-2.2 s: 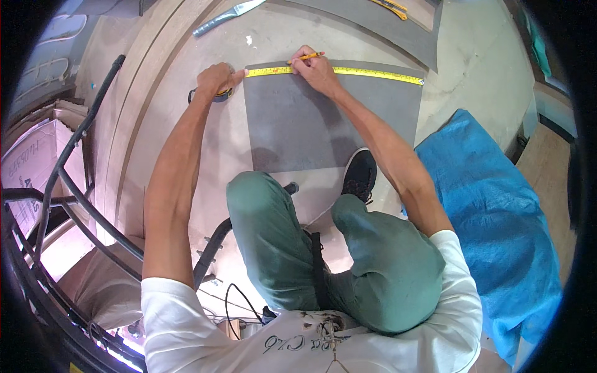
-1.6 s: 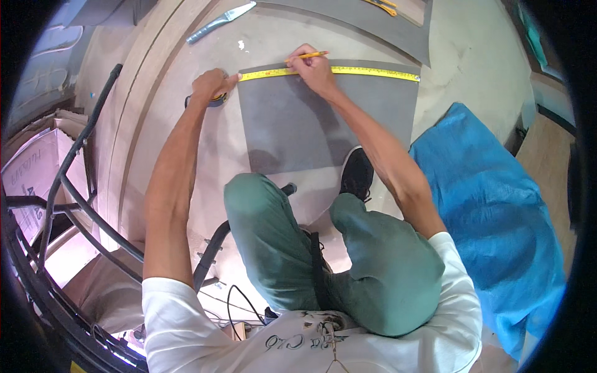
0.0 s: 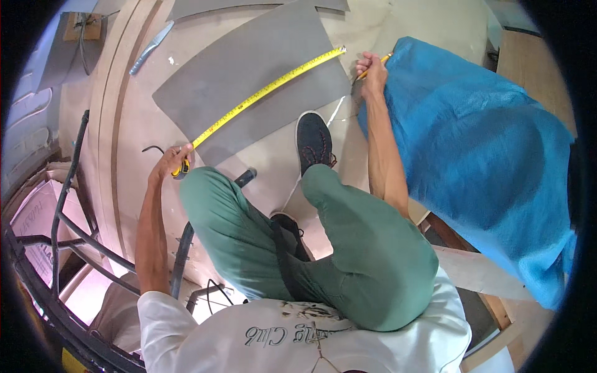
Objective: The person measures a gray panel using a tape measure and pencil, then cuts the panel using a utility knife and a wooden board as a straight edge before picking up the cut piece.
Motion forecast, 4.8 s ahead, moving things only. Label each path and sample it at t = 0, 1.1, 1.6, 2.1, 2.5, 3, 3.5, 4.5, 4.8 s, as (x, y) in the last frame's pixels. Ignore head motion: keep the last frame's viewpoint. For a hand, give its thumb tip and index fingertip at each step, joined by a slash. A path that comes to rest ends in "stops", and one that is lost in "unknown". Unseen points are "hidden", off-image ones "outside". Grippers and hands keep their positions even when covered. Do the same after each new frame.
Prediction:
yellow tape measure: (181, 169) (198, 166) (198, 166) (200, 164) (199, 164) (202, 161) (201, 164) (173, 180) (177, 180)
orange pencil: (374, 66) (245, 123) (246, 124) (244, 126) (242, 126) (246, 125) (265, 88) hidden hidden
left hand: (193, 144)/(188, 161) (209, 162)/(204, 174) (209, 163)/(205, 173) (209, 161)/(206, 174) (209, 161)/(205, 174) (210, 162)/(205, 174) (205, 164)/(204, 176) (161, 154)/(167, 162) (171, 156)/(166, 158)
right hand: (372, 54)/(360, 54) (239, 130)/(242, 129) (241, 131)/(243, 128) (237, 134)/(240, 131) (235, 134)/(239, 131) (235, 133)/(238, 131) (248, 96)/(248, 92) unknown

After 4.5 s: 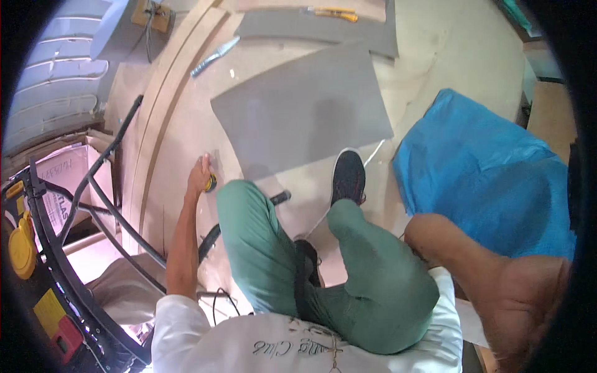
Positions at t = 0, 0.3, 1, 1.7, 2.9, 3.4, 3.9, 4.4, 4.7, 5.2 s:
rectangular gray panel: (302, 110) (302, 110) (302, 104) (229, 55) (224, 115) (227, 112) (243, 120) (262, 114) (269, 109) (269, 109)
short wooden board: (312, 7) (312, 7) (312, 7) (312, 7) (312, 7) outside outside (262, 80) (274, 84) (276, 85)
left hand: (204, 156)/(207, 164) (213, 160)/(207, 160) (278, 69)/(275, 63) (213, 112)/(197, 115) (245, 146)/(239, 152) (263, 140)/(254, 144) (278, 143)/(271, 151) (305, 131)/(308, 129) (299, 129)/(301, 132) (279, 103)/(249, 97)

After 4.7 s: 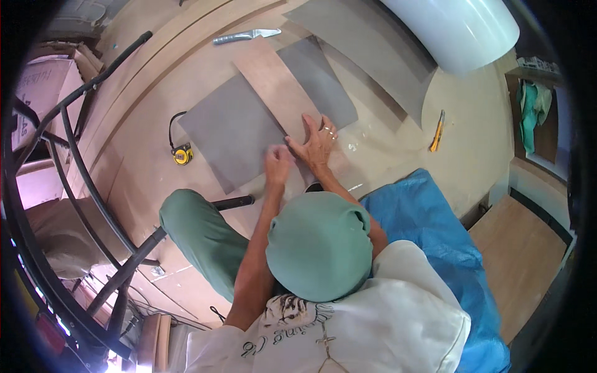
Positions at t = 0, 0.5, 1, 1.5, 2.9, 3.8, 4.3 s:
short wooden board: (289, 101) (288, 100) (287, 102) (287, 105) (292, 116) stops
left hand: (286, 146)/(286, 148) (280, 114)/(256, 94) (275, 113)/(256, 94) (269, 111)/(259, 94) (268, 110)/(252, 88) (269, 108)/(256, 82) (267, 108)/(252, 81)
right hand: (289, 139)/(306, 114) (291, 140)/(307, 117) (288, 140)/(304, 116) (287, 140)/(302, 117) (311, 173)/(337, 149) (307, 176)/(331, 150) (308, 174)/(330, 150)

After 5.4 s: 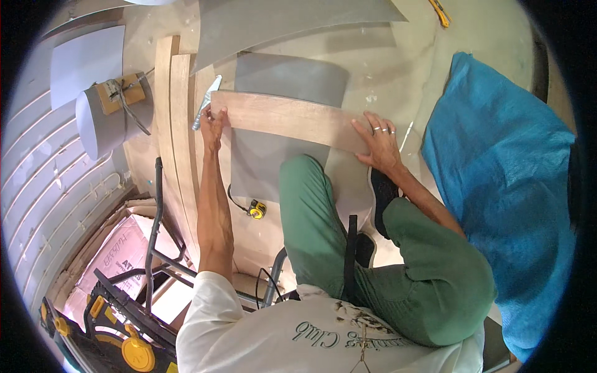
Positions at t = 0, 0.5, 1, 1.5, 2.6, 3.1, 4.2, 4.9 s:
silver knife: (206, 100) (206, 100) (206, 100) (206, 100) (206, 100) (206, 100) (188, 102) (321, 114)
left hand: (225, 108)/(216, 104) (225, 107)/(214, 103) (226, 107)/(216, 103) (230, 107)/(221, 101) (228, 107)/(218, 102) (228, 106)/(220, 101) (198, 115)/(192, 114) (317, 129)/(301, 116)
right hand: (361, 156)/(356, 121) (361, 155)/(355, 121) (361, 155)/(356, 121) (362, 156)/(357, 122) (362, 156)/(356, 121) (360, 156)/(355, 122) (340, 141)/(330, 125) (334, 112)/(339, 116)

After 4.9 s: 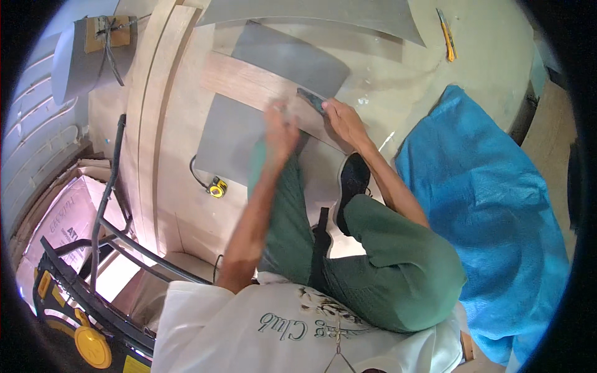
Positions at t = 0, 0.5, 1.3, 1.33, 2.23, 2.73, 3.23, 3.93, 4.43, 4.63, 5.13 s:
short wooden board: (275, 96) (287, 99) (285, 97) (284, 96) (279, 100) (286, 103) (287, 100) (284, 95) (284, 96) (285, 98) (287, 100)
silver knife: (317, 103) (308, 154) (332, 97) (324, 92) (252, 59) (294, 79) (356, 113) (256, 59) (248, 60) (264, 68) (353, 113)
left hand: (303, 116)/(290, 100) (284, 107)/(261, 76) (279, 107)/(254, 74) (278, 106)/(254, 74) (283, 105)/(248, 71) stops
right hand: (327, 105)/(328, 110) (314, 152)/(313, 153) (328, 98)/(329, 98) (319, 98)/(321, 96) (258, 64)/(266, 60) (302, 86)/(307, 80) (362, 120)/(367, 113) (269, 64)/(276, 59) (259, 65)/(264, 61) (274, 73)/(279, 68) (361, 120)/(365, 113)

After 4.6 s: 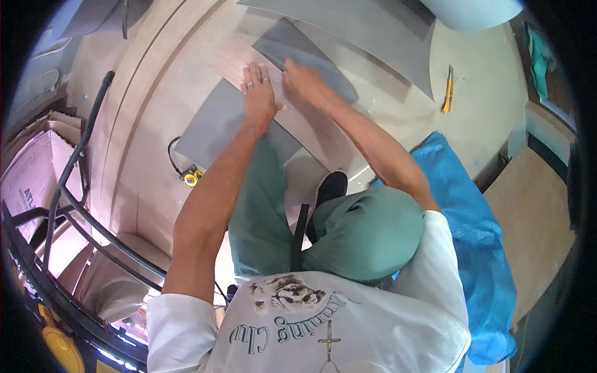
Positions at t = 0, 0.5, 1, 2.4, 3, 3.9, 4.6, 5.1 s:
silver knife: (283, 69) (348, 135) (299, 65) (335, 119) (370, 123) (366, 126) (288, 64) (271, 55)
right hand: (287, 75)/(293, 72) (352, 143)/(357, 136) (299, 73)/(307, 70) (336, 127)/(342, 120) (332, 67)/(342, 56) (362, 123)/(366, 109) (289, 68)/(294, 64) (279, 69)/(283, 63)

